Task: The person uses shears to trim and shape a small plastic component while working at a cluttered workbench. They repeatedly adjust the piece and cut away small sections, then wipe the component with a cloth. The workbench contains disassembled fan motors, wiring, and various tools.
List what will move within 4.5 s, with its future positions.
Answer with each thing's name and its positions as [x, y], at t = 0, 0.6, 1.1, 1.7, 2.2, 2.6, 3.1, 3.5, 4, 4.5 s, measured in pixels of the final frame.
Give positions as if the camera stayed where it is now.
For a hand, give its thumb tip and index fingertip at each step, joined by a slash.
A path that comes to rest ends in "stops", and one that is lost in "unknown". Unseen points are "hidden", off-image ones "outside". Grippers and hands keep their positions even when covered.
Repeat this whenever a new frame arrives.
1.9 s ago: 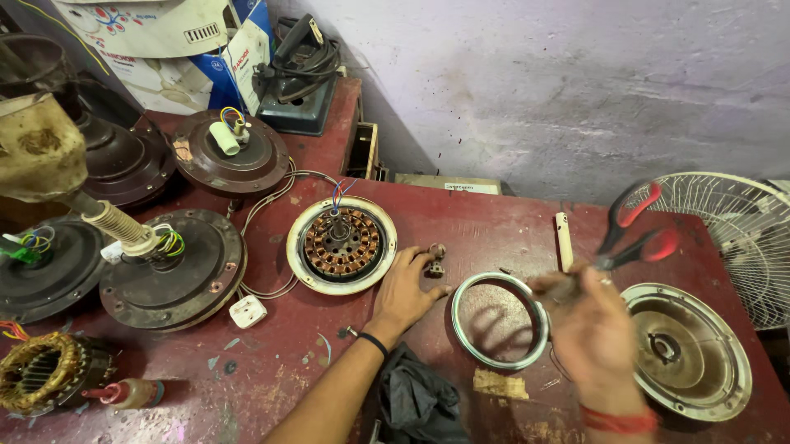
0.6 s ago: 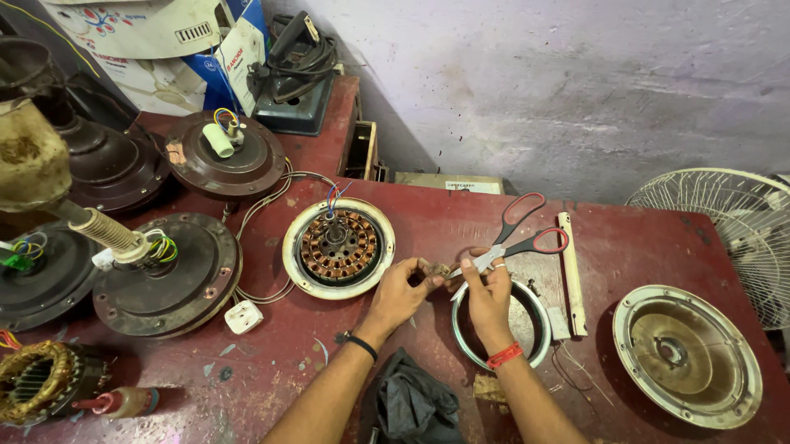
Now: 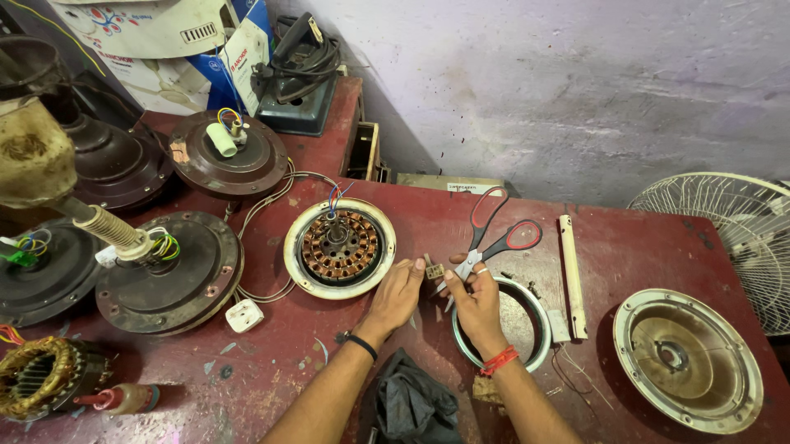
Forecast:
red and black handled scissors: [479, 253] [476, 253] [487, 249] [491, 278] [513, 239] [495, 232] stops
small brown plastic connector component: [433, 271] [435, 275] [433, 274] [430, 264] [442, 285] [434, 278] stops
shiny metal ring: [501, 324] [501, 324] [501, 324] [496, 361] stops
left hand: [421, 258]/[417, 279] [423, 261]/[424, 265] [438, 280]/[430, 263] [420, 259]/[422, 251] [439, 299]/[439, 268] [442, 290]/[432, 268] [441, 287]/[432, 269] stops
right hand: [448, 274]/[451, 261] [446, 275]/[449, 262] [454, 267]/[458, 257] [457, 291]/[457, 287] [472, 253]/[484, 245] [457, 252]/[468, 245] [454, 261]/[469, 247] [455, 263]/[459, 259] stops

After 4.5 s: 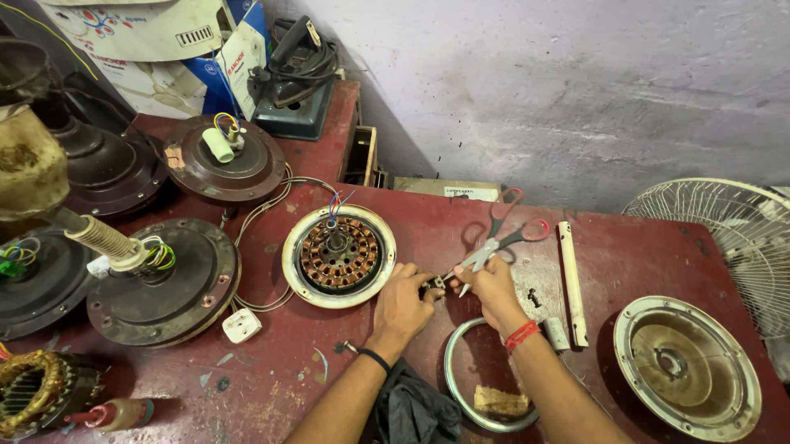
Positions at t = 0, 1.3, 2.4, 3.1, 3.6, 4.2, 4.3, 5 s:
small brown plastic connector component: [434, 284] [434, 284] [434, 284] [432, 283] [433, 285] [418, 279] [417, 282] [421, 287]
left hand: [437, 291]/[433, 277] [437, 292]/[435, 277] [436, 291]/[435, 276] [434, 291]/[433, 277] [440, 293]/[434, 278] [421, 286]/[419, 258] [425, 284]/[424, 266] [430, 280]/[426, 256]

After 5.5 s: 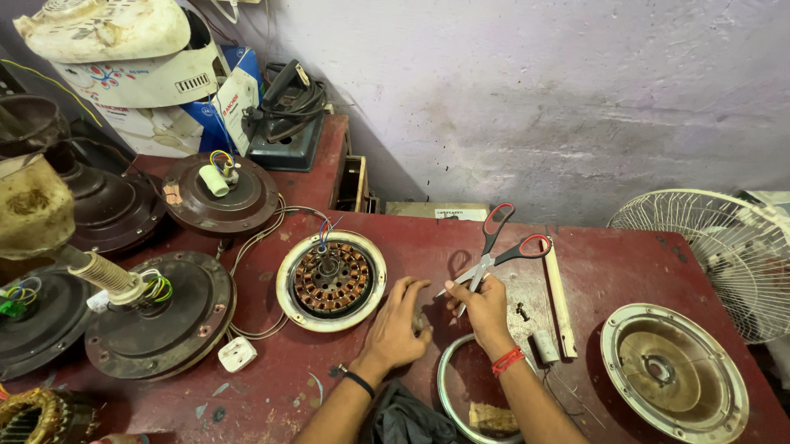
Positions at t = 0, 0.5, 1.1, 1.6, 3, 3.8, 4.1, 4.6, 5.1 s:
red and black handled scissors: [489, 259] [490, 258] [474, 263] [476, 277] [485, 267] [485, 269] [487, 272] stops
small brown plastic connector component: [418, 322] [424, 315] [416, 296] [412, 301] [424, 290] stops
left hand: [426, 331]/[424, 281] [447, 331]/[420, 299] [431, 323]/[412, 280] [425, 317]/[409, 282] [439, 308]/[434, 298] [437, 308]/[432, 290] stops
right hand: [449, 285]/[458, 283] [450, 284]/[459, 279] [445, 287]/[443, 285] [438, 294]/[439, 288] [448, 283]/[451, 277] [448, 284]/[448, 280] [451, 285]/[452, 283] stops

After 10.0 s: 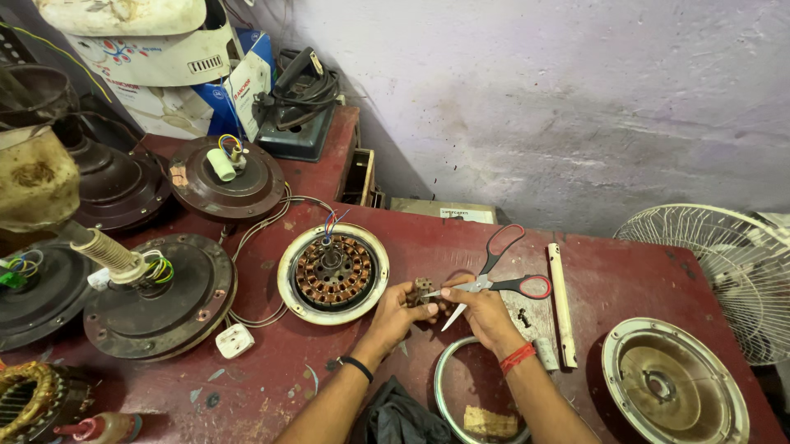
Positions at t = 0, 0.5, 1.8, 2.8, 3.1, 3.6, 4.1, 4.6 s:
left hand: [437, 307]/[437, 297] [437, 309]/[436, 297] [431, 304]/[436, 297] [426, 297]/[433, 294] stops

